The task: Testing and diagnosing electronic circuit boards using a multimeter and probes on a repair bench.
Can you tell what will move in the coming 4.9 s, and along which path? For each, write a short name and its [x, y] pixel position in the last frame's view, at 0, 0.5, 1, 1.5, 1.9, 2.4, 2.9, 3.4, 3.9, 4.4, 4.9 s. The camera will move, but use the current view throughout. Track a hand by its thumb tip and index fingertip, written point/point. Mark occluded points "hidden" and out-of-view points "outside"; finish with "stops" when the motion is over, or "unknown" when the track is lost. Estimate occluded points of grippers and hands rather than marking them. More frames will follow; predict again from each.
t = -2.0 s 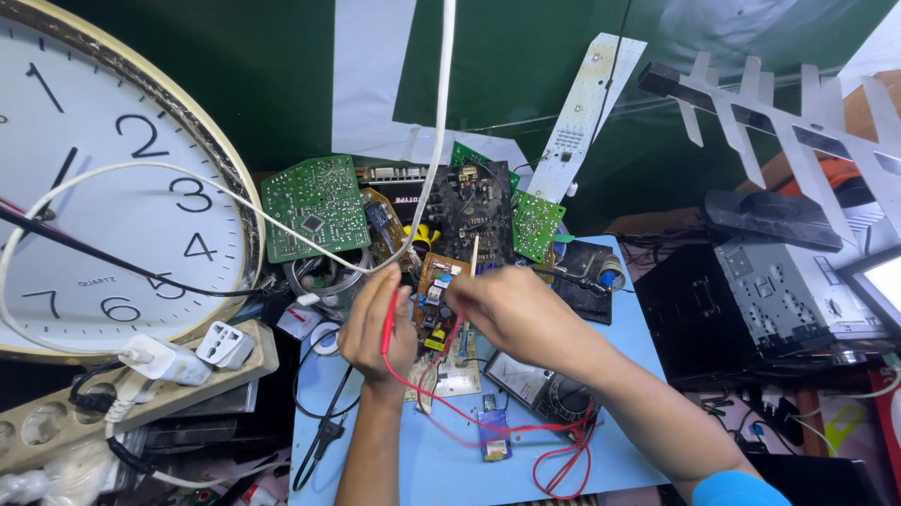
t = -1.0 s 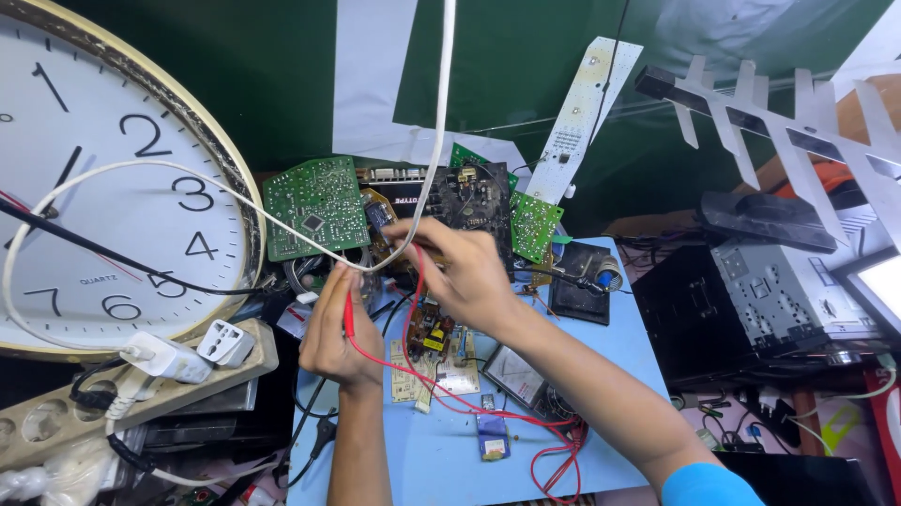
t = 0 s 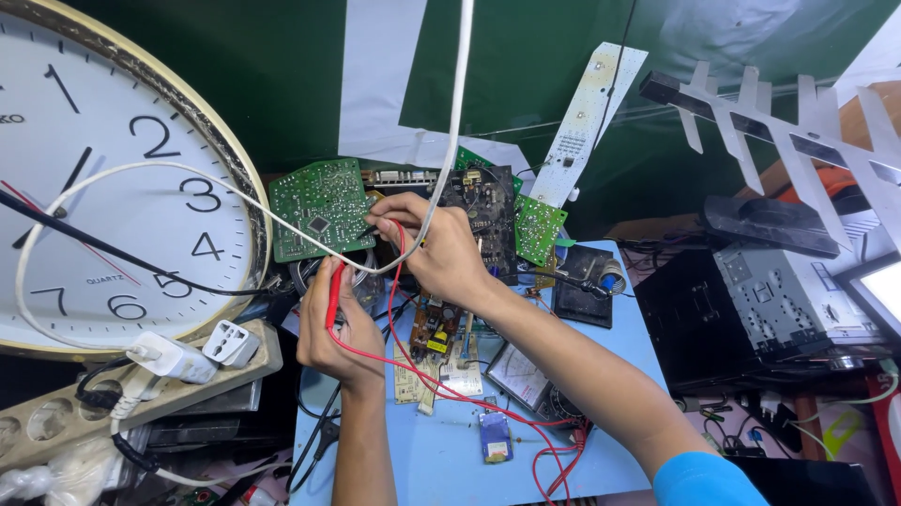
red multimeter probe: [334, 294] [332, 297] [334, 297] [337, 299] [337, 301] [340, 300] [343, 295] [342, 298] [343, 297] [387, 304] [393, 319]
black multimeter probe: [373, 229] [370, 231] [370, 229] [370, 229] [369, 229] [371, 227] [374, 227] [378, 231] [375, 243] [405, 268] [408, 282]
left hand: [347, 263]/[334, 259] [347, 266]/[330, 260] [346, 266]/[330, 260] [347, 268]/[331, 262] [347, 268]/[332, 264] [348, 271]/[339, 267] [351, 267]/[344, 265] [349, 268]/[341, 265] [350, 267]/[342, 265] [397, 271]/[396, 266] [405, 279]/[405, 274]
right hand: [378, 219]/[370, 208] [378, 219]/[371, 209] [378, 215]/[371, 205] [378, 212]/[369, 206] [378, 210]/[369, 205] [380, 211]/[370, 206] [383, 215]/[375, 205] [389, 229]/[375, 221] [392, 243]/[368, 234] [407, 267]/[404, 255] [504, 380]/[509, 314]

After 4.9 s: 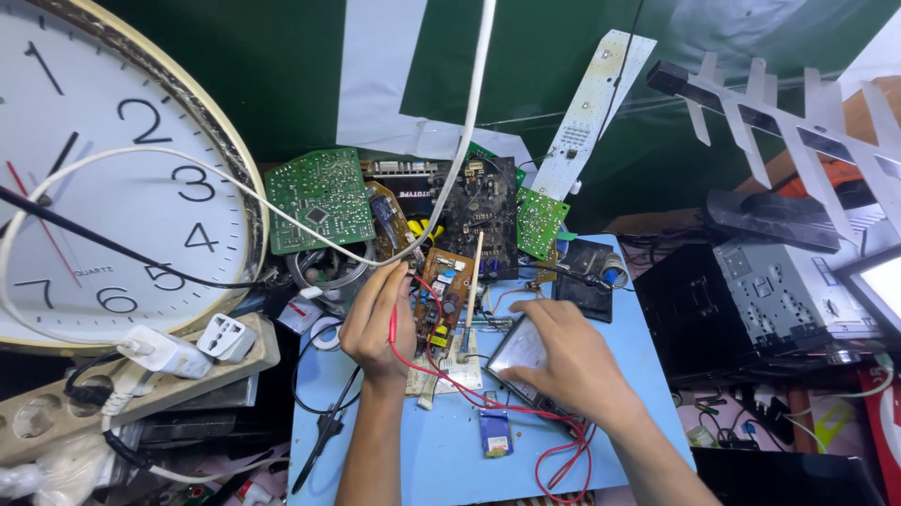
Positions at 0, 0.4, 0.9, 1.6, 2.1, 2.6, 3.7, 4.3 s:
red multimeter probe: [394, 315] [387, 317] [379, 313] [441, 328] [437, 326] [439, 323] [417, 316] [352, 301]
black multimeter probe: [410, 277] [402, 279] [390, 275] hidden hidden hidden [441, 292] [385, 271]
analog multimeter: [539, 371] [538, 362] [573, 339] [560, 329] [561, 326] [556, 320] stops
left hand: [406, 274]/[407, 268] [399, 276]/[396, 270] [391, 275]/[384, 271] [457, 293]/[454, 283] [448, 288]/[453, 284] [453, 289]/[455, 284] [429, 288]/[425, 283] [374, 283]/[373, 261]
right hand: [506, 376]/[511, 309] [510, 378]/[529, 311] [536, 344]/[590, 313] [523, 331]/[555, 315] [523, 316]/[552, 313] [515, 309]/[557, 300] [450, 307]/[434, 283] [389, 263]/[376, 245]

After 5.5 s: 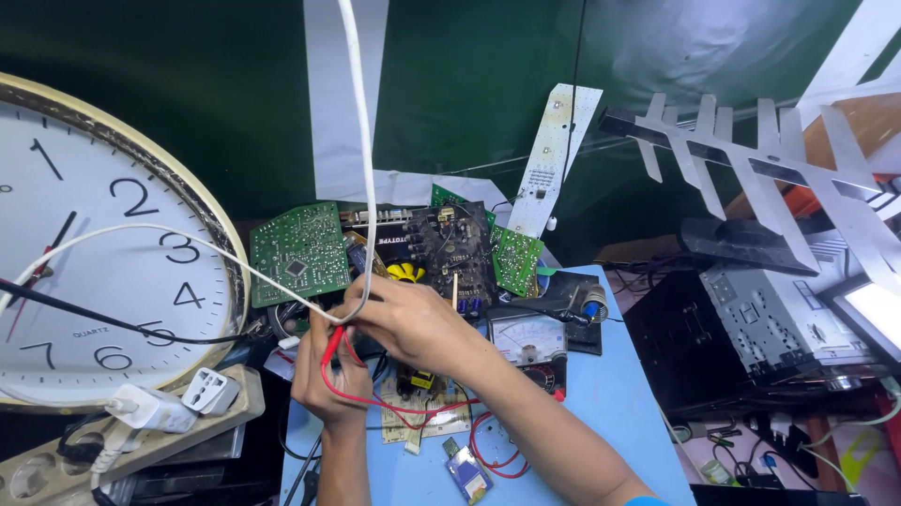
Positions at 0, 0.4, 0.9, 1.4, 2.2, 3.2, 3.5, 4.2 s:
red multimeter probe: [334, 343] [317, 341] [317, 334] stops
black multimeter probe: [351, 318] [357, 279] [341, 280] [340, 282] [339, 293] [338, 289] [337, 287] [345, 279]
left hand: [348, 332]/[315, 310] [324, 326]/[314, 319] [327, 322]/[312, 320] [317, 321]/[315, 316] [320, 321]/[316, 314] [316, 322]/[314, 315] [319, 320]/[314, 313] [326, 322]/[322, 316]
right hand: [356, 324]/[341, 316] [357, 285]/[346, 274] [350, 283]/[344, 275] [351, 284]/[339, 280] [351, 293]/[338, 291] [356, 289]/[341, 287] [357, 289]/[341, 287] [353, 283]/[342, 279]

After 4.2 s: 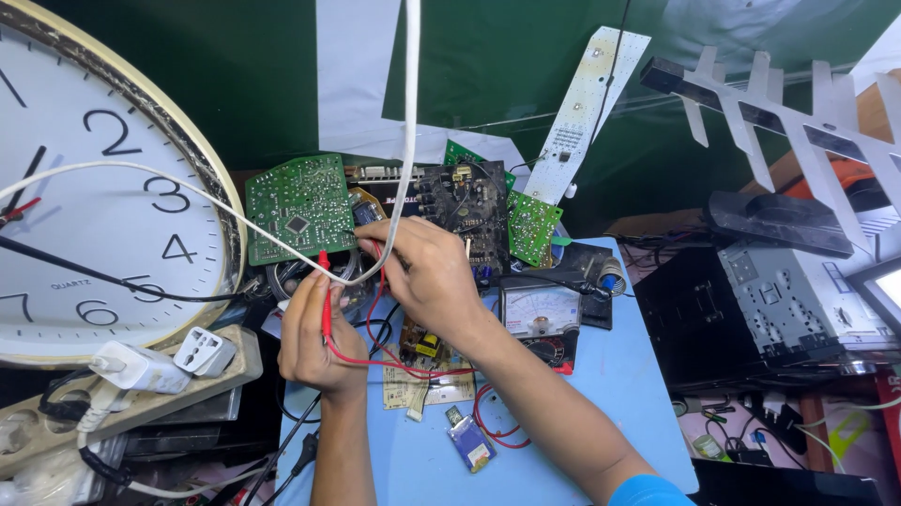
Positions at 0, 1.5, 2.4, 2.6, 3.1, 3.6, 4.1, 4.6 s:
red multimeter probe: [327, 295] [327, 293] [429, 312] [435, 289] [507, 236] [484, 224] [485, 216] [457, 244]
black multimeter probe: [358, 236] [350, 255] [411, 326] [411, 332] hidden hidden hidden hidden
left hand: [336, 283]/[331, 276] [336, 279]/[334, 274] [444, 307]/[395, 272] [446, 314]/[395, 274] [487, 340]/[491, 338] [471, 355]/[491, 343] [475, 365]/[489, 356] [470, 358]/[467, 324]
right hand: [367, 241]/[355, 236] [355, 255]/[347, 253] [432, 332]/[425, 294] [444, 302]/[439, 284] [509, 244]/[503, 236] [487, 226]/[478, 225] [474, 213]/[473, 213] [459, 252]/[449, 235]

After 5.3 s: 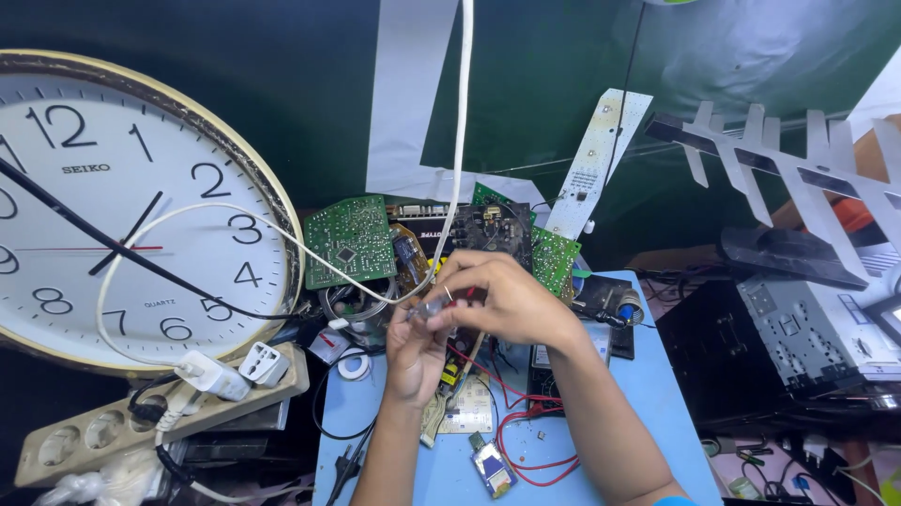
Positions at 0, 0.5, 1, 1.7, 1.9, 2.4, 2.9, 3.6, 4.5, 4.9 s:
red multimeter probe: [463, 287] [448, 301] stops
clear tester screwdriver: [431, 306] [424, 242] [432, 243] [433, 237] [433, 237] [433, 234] [435, 232] [432, 233] [433, 233] [456, 219]
left hand: [423, 318]/[418, 304] [443, 320]/[443, 318] [416, 317]/[400, 299] [426, 312]/[394, 282] [426, 311]/[396, 283] [428, 313]/[399, 286] [425, 311]/[423, 292] [433, 307]/[411, 281] stops
right hand: [430, 320]/[424, 300] [443, 265]/[437, 250] [430, 248]/[439, 217] [432, 230]/[438, 217] [434, 229]/[437, 216] [433, 227]/[439, 214] [437, 227]/[442, 210] [433, 226]/[437, 213] [436, 225]/[439, 215] [473, 205]/[470, 198]

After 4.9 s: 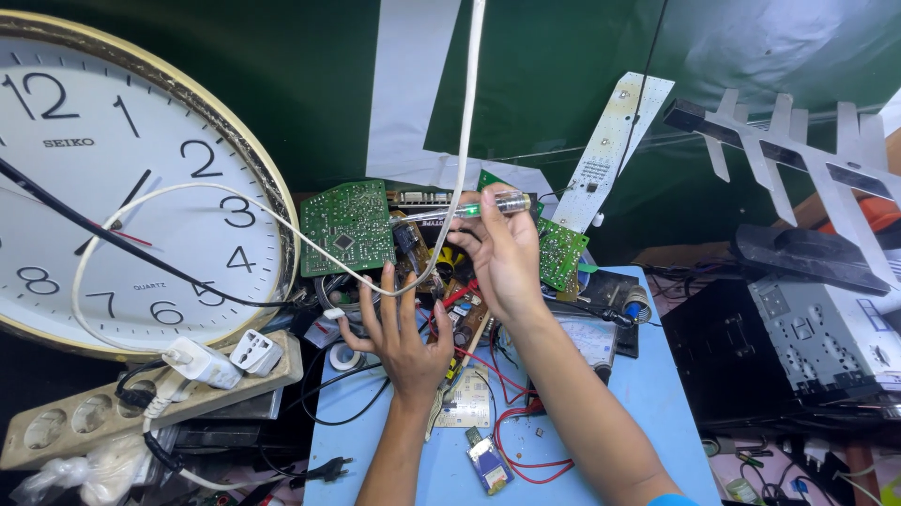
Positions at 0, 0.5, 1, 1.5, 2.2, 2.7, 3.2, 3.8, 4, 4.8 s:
clear tester screwdriver: [463, 211] [448, 219] [439, 228] stops
right hand: [482, 197]/[479, 188] [447, 217]/[448, 197] [432, 223]/[436, 211] stops

